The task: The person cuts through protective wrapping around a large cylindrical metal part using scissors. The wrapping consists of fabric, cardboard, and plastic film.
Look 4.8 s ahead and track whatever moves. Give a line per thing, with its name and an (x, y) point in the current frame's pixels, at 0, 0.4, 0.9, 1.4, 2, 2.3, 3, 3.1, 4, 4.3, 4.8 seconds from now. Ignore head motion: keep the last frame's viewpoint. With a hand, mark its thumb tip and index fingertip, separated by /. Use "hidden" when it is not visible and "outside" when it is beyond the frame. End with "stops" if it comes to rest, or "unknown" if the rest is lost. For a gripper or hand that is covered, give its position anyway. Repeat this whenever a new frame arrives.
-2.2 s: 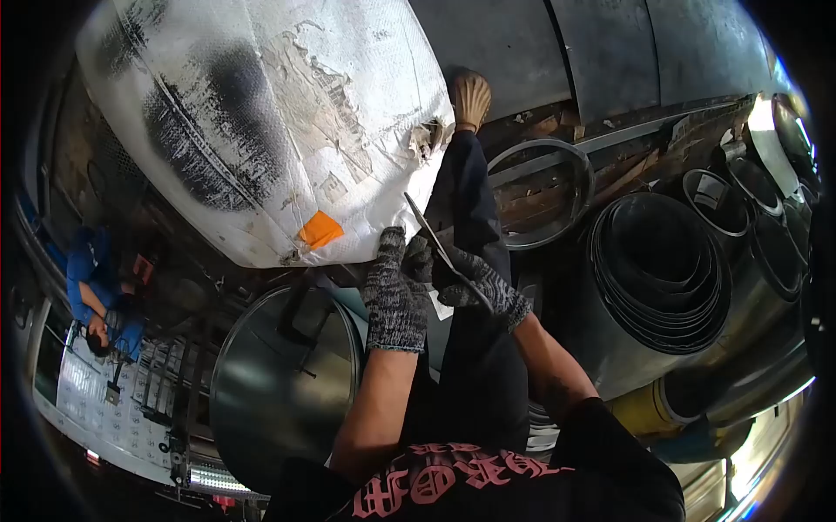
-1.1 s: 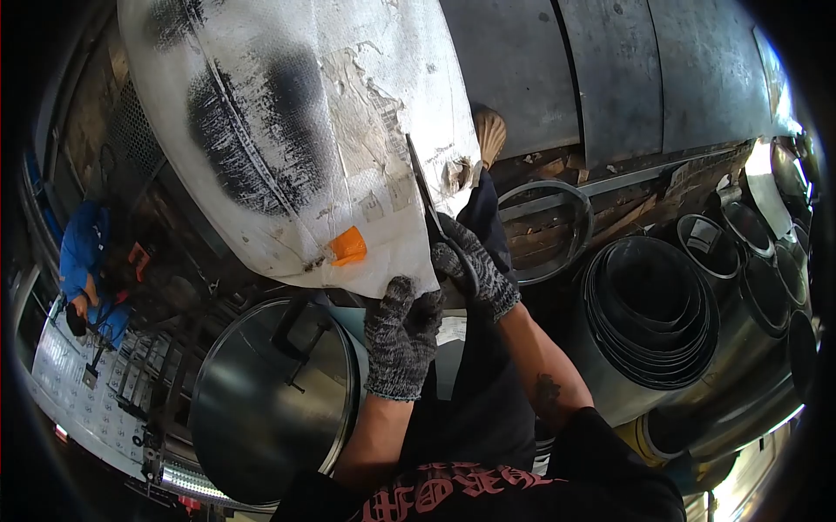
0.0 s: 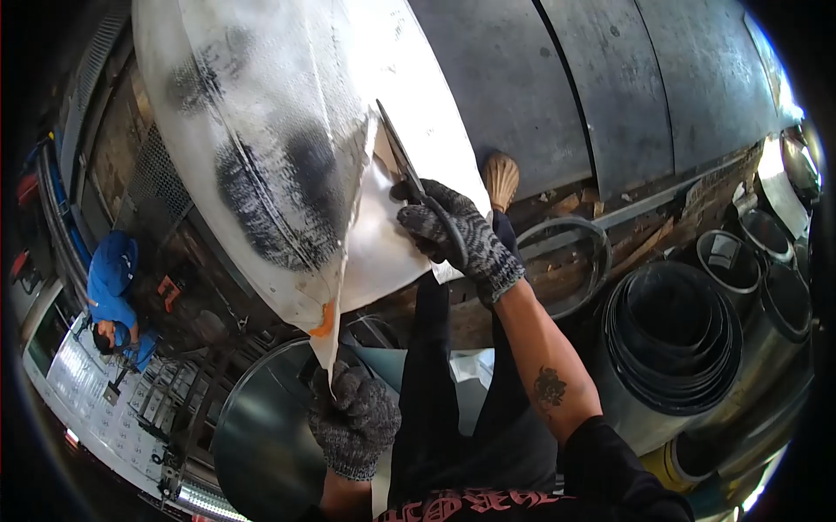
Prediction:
large metal scissors: (418, 189) (415, 161) (393, 109) (372, 61) (333, 2) outside outside outside outside outside outside
white woven wrapping with brown backing: (300, 144) (302, 109) (302, 83) (315, 94) stops
left hand: (310, 366)/(334, 400) (320, 386)/(353, 396) (390, 248)/(397, 234) (214, 75)/(174, 89) (191, 6)/(150, 33) outside/(149, 20) outside/(150, 10) stops
right hand: (402, 217)/(399, 197) (405, 198)/(395, 172) (380, 131)/(375, 121) (351, 77)/(354, 84) (316, 15)/(330, 28) outside/(323, 14) outside outside outside outside unknown

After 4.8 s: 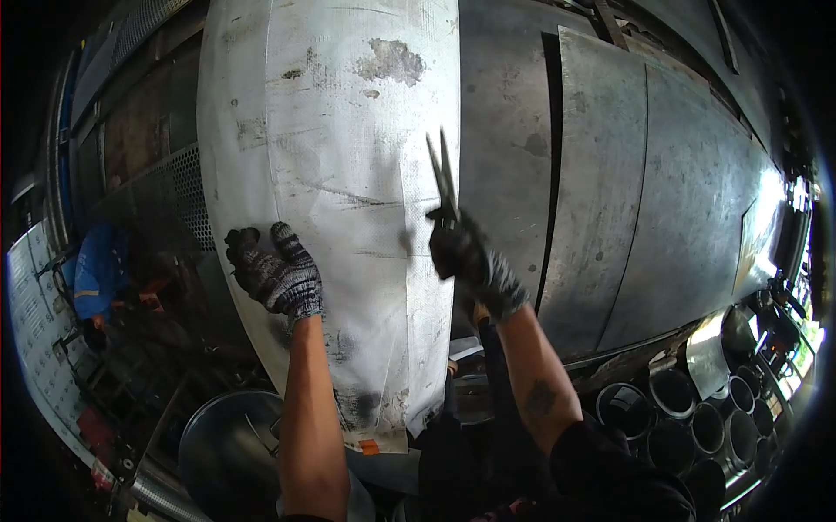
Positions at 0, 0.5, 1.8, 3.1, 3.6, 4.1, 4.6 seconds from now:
large metal scissors: (449, 202) (490, 305) (412, 226) (414, 152) (413, 137) (410, 114) (416, 84)
white woven wrapping with brown backing: (337, 209) (337, 209) (352, 192) (336, 172) (335, 144) (333, 102) (329, 92)
left hand: (280, 225)/(246, 230) (319, 230)/(268, 221) (388, 258)/(378, 259) (379, 265)/(367, 268) (371, 267)/(352, 269) (366, 275)/(349, 276) (374, 270)/(354, 275)
right hand: (446, 225)/(429, 219) (487, 334)/(472, 314) (397, 247)/(393, 234) (395, 163)/(393, 164) (394, 151)/(395, 150) (390, 127)/(390, 127) (401, 98)/(399, 96)

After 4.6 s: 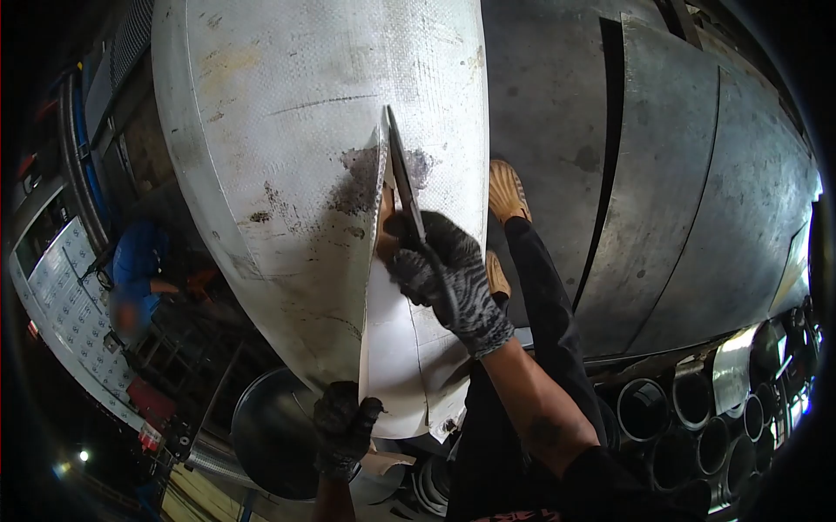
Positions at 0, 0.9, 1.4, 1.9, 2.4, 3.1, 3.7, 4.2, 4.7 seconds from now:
large metal scissors: (411, 211) (423, 162) (410, 75) (436, 38) (431, 2) outside outside outside (586, 31)
white woven wrapping with brown backing: (311, 209) (301, 138) (294, 132) (288, 92) (285, 68) (272, 83) (270, 87) (169, 229) (129, 269)
left hand: (380, 398)/(365, 398) (406, 276)/(356, 240) (373, 198)/(362, 197) (358, 211)/(346, 198) (355, 222)/(340, 198) (319, 252)/(305, 205) (315, 240)/(298, 197) (110, 315)/(98, 301) (102, 307)/(84, 302)
right hand: (388, 257)/(392, 225) (411, 221)/(401, 180) (363, 131)/(381, 94) (416, 55)/(412, 55) (406, 10)/(403, 24) outside outside outside (570, 40)/(562, 45)

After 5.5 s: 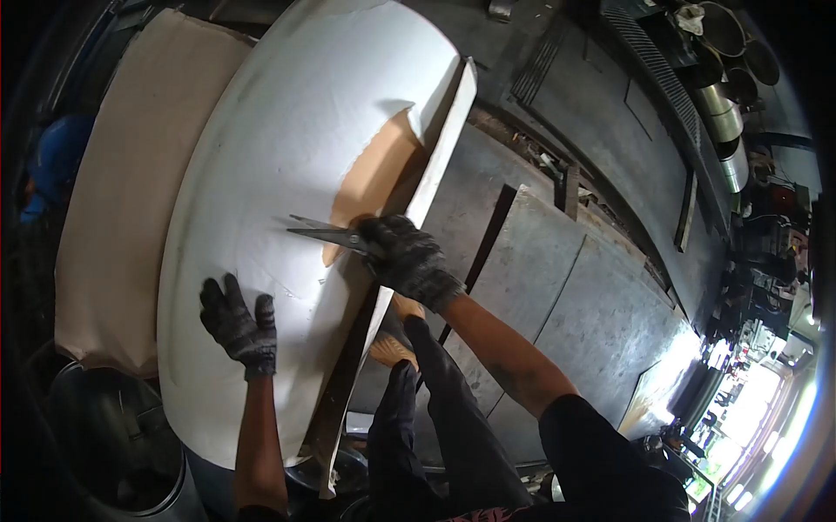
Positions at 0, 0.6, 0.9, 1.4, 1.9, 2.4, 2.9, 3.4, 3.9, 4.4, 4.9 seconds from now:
large metal scissors: (353, 239) (508, 243) (554, 240) (578, 297) (572, 266) (590, 244) (521, 110) (416, 107) (401, 96) (384, 101) (360, 87)
white woven wrapping with brown backing: (131, 209) (439, 257) (493, 188) (493, 206) (498, 199) (249, 40) stops
left hand: (273, 296)/(227, 276) (461, 339)/(432, 323) (515, 143)/(492, 124) (534, 208)/(529, 208) (505, 220)/(495, 219) (464, 265)/(455, 272) (394, 0)/outside outside (354, 12)/(328, 10) (353, 18)/(327, 20) (354, 17)/(329, 22)
right hand: (373, 252)/(369, 226) (518, 259)/(519, 246) (557, 255)/(555, 241) (576, 308)/(579, 306) (570, 278)/(569, 274) (591, 255)/(589, 250) (525, 115)/(524, 116) (419, 106)/(422, 110) (402, 97)/(409, 99) (385, 99)/(392, 107) (361, 85)/(364, 94)

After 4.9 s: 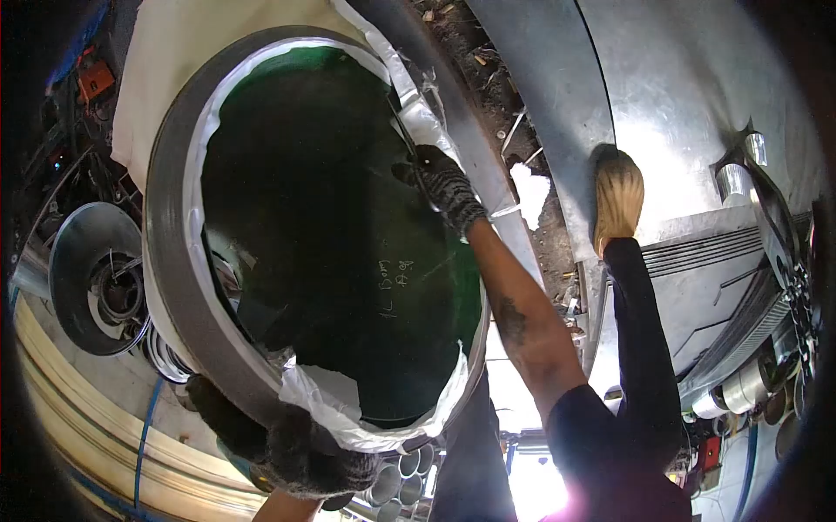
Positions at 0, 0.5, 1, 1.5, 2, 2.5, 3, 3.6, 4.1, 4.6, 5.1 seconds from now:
large metal scissors: (413, 151) (427, 192) (500, 169) (541, 161) (334, 320) (490, 288) (443, 506) (451, 461) (445, 476) (433, 472) (400, 469)
white-coated cardboard wrapping: (157, 313) (157, 313) (157, 313) (157, 313) (157, 313) (157, 313) (157, 313) (157, 313) (157, 313) (157, 313) (313, 310)
left hand: (286, 423)/(240, 383) (289, 419)/(249, 374) (292, 426)/(253, 377) (289, 428)/(255, 380) (235, 419)/(215, 379) (256, 447)/(189, 444) (513, 404)/(505, 368) (473, 447)/(428, 445) (491, 457)/(435, 454) (403, 496)/(414, 434) (362, 490)/(367, 496)
right hand: (407, 166)/(415, 160) (408, 217)/(426, 202) (482, 170)/(497, 167) (526, 174)/(543, 169) (368, 380)/(347, 338) (508, 291)/(502, 254) outside (537, 484)/(464, 496) (525, 489)/(436, 510) (489, 502)/(434, 473) (429, 503)/(422, 461)

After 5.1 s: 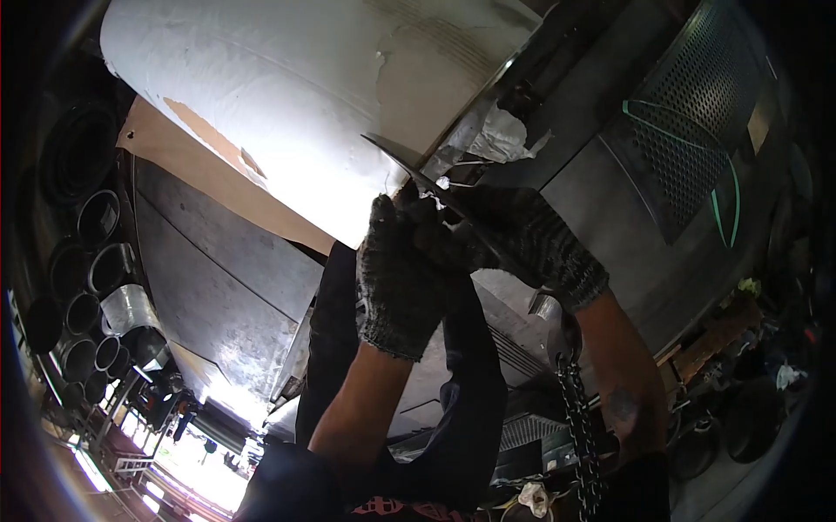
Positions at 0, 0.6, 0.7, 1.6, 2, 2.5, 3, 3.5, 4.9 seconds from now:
large metal scissors: (447, 200) (424, 182) (415, 175) (398, 178) (384, 158) (394, 150) (389, 140) (371, 135) (278, 95)
white-coated cardboard wrapping: (307, 98) (311, 109) (309, 105) (296, 106) (305, 101) (328, 104) (326, 114) (323, 111) (306, 98)
left hand: (382, 201)/(416, 198) (361, 192)/(369, 238) (345, 204)/(353, 239) (337, 220)/(349, 245) (394, 209)/(422, 189) (475, 242)/(477, 224) (476, 222)/(472, 205) (430, 199)/(441, 189) (401, 176)/(394, 161)
right hand: (457, 231)/(452, 208) (433, 233)/(430, 197) (427, 239)/(427, 193) (392, 211)/(419, 186) (400, 200)/(392, 172) (412, 201)/(412, 151) (402, 184)/(398, 147) (371, 170)/(376, 138) (267, 153)/(279, 98)

